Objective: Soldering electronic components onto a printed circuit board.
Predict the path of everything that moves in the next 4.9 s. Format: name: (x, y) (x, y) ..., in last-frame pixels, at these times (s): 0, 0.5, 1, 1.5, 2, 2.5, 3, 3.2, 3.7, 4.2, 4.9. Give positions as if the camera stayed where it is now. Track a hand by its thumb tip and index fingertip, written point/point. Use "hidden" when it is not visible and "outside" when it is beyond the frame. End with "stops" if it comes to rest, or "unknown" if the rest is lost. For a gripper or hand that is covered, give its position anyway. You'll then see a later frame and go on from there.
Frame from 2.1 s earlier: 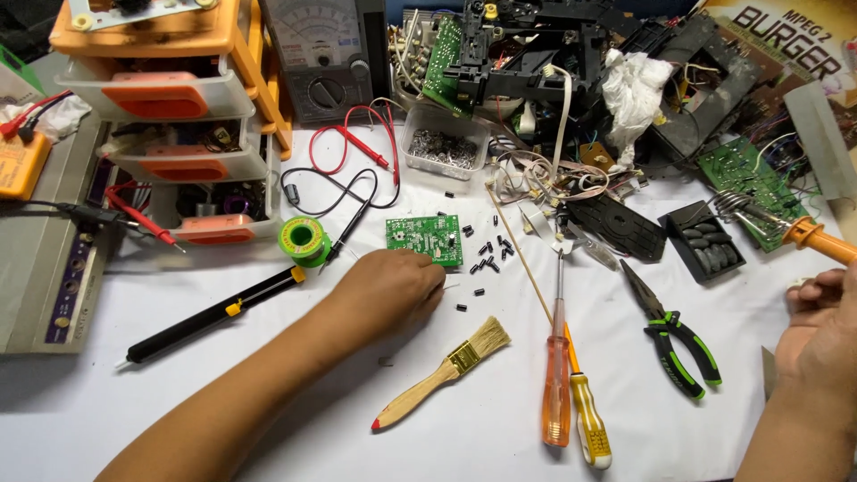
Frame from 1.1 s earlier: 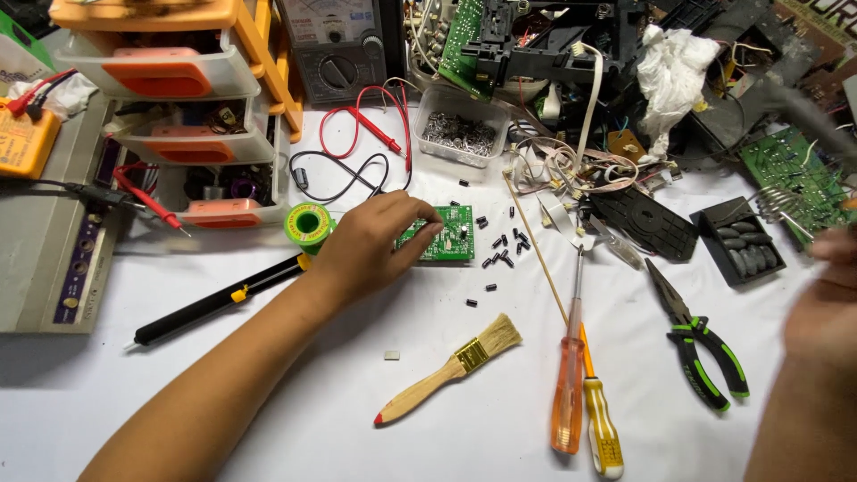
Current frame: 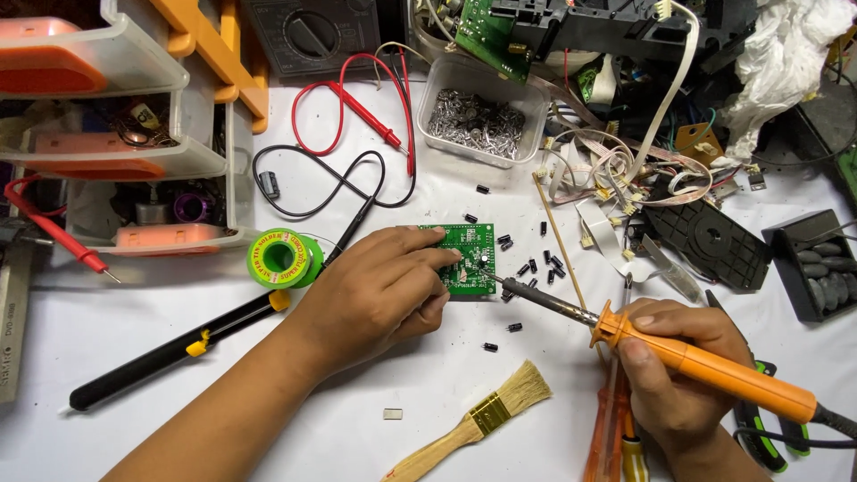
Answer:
orange soldering iron: (636, 340) (623, 339) (617, 341) (614, 342) (605, 351) stops
right hand: (634, 339)/(651, 328) (620, 342)/(635, 331) (615, 345)/(634, 332) (612, 345)/(629, 332) (602, 360)/(621, 346) (595, 364)/(615, 350) (595, 362)/(615, 350) (596, 363)/(614, 348) (608, 366)/(626, 349) (600, 362)/(621, 351) (598, 361)/(620, 350)

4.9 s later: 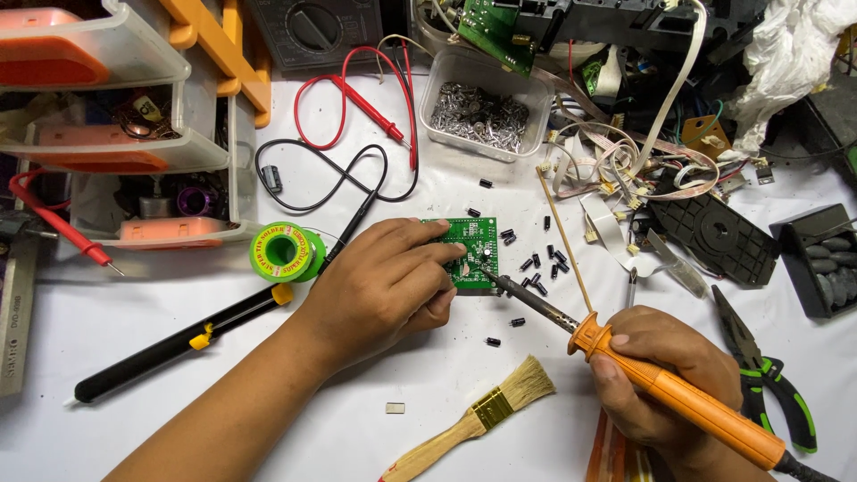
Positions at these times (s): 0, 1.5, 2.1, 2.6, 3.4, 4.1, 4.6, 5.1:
thin solder wire: (457, 280) (458, 281) (459, 281) (459, 282) (458, 280) (459, 280) (459, 280) (443, 246)
left hand: (449, 274)/(434, 286) (443, 275)/(437, 278) (445, 273)/(436, 284) (448, 274)/(436, 283) (445, 272)/(436, 278) (448, 274)/(439, 280) (448, 277)/(439, 280) (432, 254)/(426, 251)

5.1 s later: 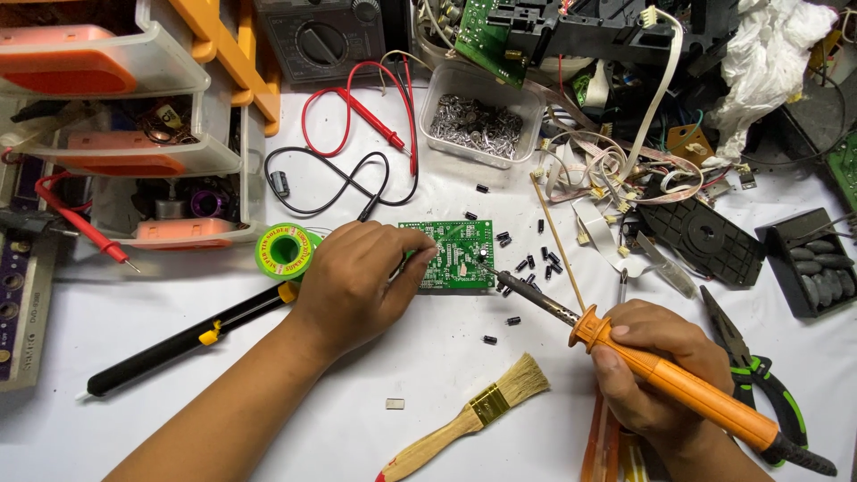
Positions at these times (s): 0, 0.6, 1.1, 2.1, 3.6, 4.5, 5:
orange soldering iron: (609, 340) (658, 332) (734, 319) (705, 318) (649, 389) (639, 397) (635, 396)
thin solder wire: (441, 245) (412, 216) (388, 226) stops
small black capacitor: (489, 340) (489, 340) (489, 340) (443, 277) (575, 377) (575, 389) (575, 389)
left hand: (430, 251)/(425, 249) (399, 220)/(411, 164) (492, 335)/(506, 332) (435, 286)/(440, 278) (561, 391)/(559, 376) (565, 395)/(563, 384) (564, 395)/(561, 387)
right hand: (606, 350)/(622, 334) (658, 334)/(679, 323) (738, 318)/(757, 314) (708, 316)/(728, 314) (597, 407)/(642, 415) (597, 418)/(638, 427) (594, 416)/(638, 425)

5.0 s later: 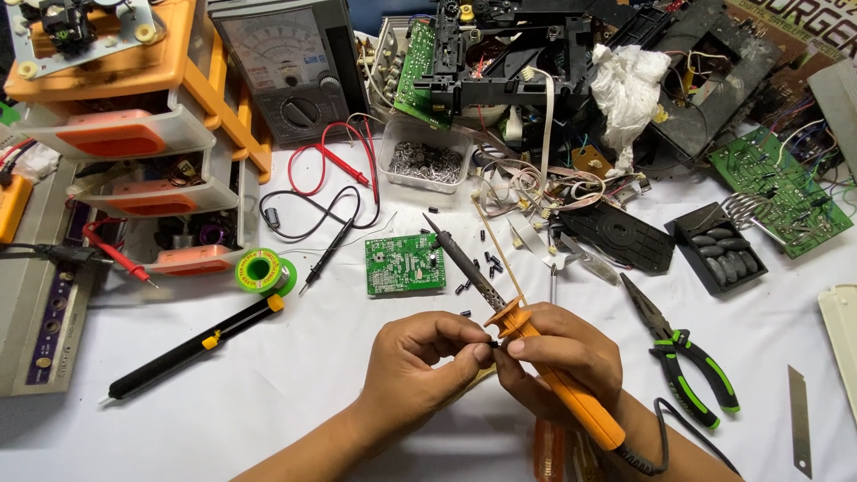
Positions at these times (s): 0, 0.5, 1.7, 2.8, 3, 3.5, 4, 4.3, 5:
orange soldering iron: (521, 331) (522, 332) outside (605, 247) (587, 258) (580, 276) (557, 298) (566, 295) (569, 287)
small black capacitor: (493, 344) (496, 344) (390, 232) (405, 238) (406, 241) (416, 246) (422, 258) (413, 254) (418, 259)
left hand: (485, 350)/(484, 345) (487, 351)/(485, 346) (383, 241)/(389, 233) (398, 246)/(403, 230) (397, 244)/(402, 239) (410, 259)/(413, 240) (412, 264)/(415, 252) (398, 255)/(407, 250) (404, 264)/(415, 257)
right hand: (499, 355)/(519, 347) (501, 355)/(519, 347) outside (613, 253)/(625, 234) (592, 266)/(604, 246) (585, 284)/(592, 266) (559, 307)/(558, 290) (571, 297)/(571, 284) (570, 289)/(571, 278)

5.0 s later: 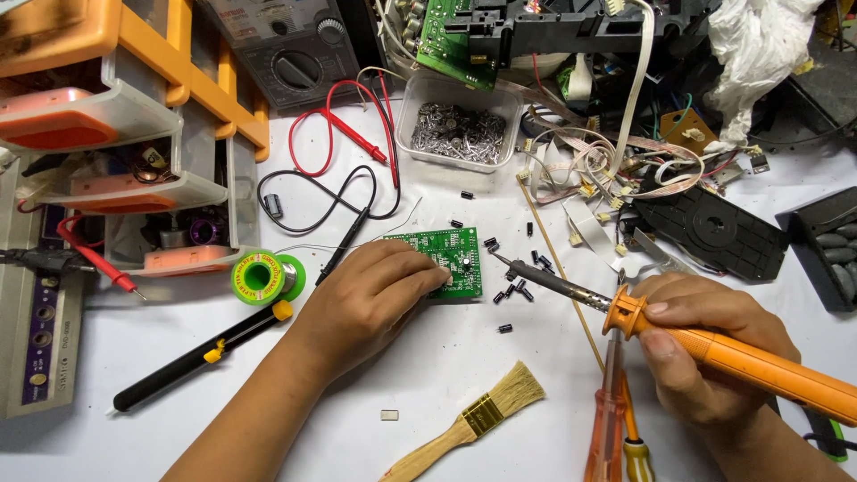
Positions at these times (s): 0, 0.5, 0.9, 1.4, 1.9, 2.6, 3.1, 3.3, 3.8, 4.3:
orange soldering iron: (652, 323) (649, 324) (647, 325) (616, 335) (611, 335) (608, 336) (606, 335) (601, 336) stops
left hand: (430, 281)/(444, 272) (435, 276)/(443, 267) (433, 275)/(437, 268) (445, 275)/(453, 265) (449, 276)/(456, 257) (455, 277)/(462, 261) stops
right hand: (655, 327)/(655, 310) (651, 328)/(655, 308) (651, 328)/(655, 308) (619, 343)/(618, 326) (607, 338)/(607, 322) (607, 341)/(607, 322) (601, 341)/(601, 324) (598, 340)/(598, 323) stops

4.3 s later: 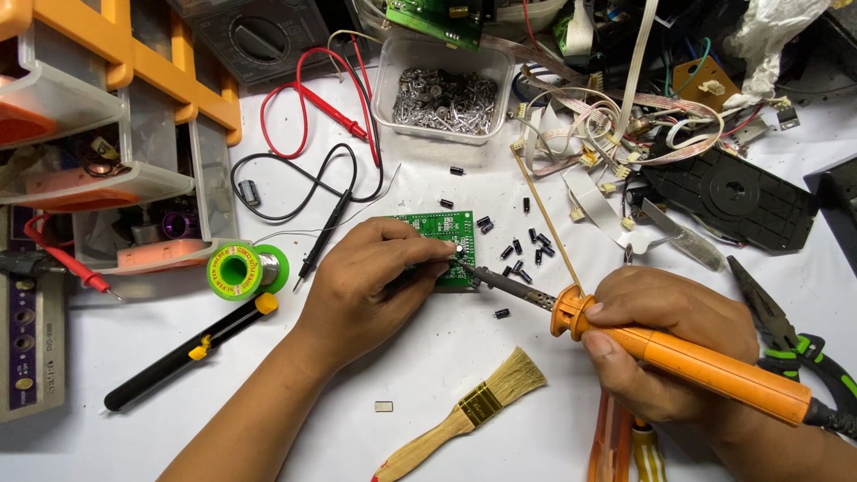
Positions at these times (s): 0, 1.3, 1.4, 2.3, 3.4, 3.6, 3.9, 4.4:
orange soldering iron: (597, 324) (594, 323) (594, 323) (593, 322) (596, 323) (595, 324) (595, 325) (590, 352)
right hand: (593, 329)/(593, 310) (590, 327)/(589, 308) (590, 327)/(591, 308) (590, 328)/(589, 306) (592, 330)/(592, 308) (594, 330)/(593, 311) (592, 332)/(591, 309) (584, 364)/(587, 341)

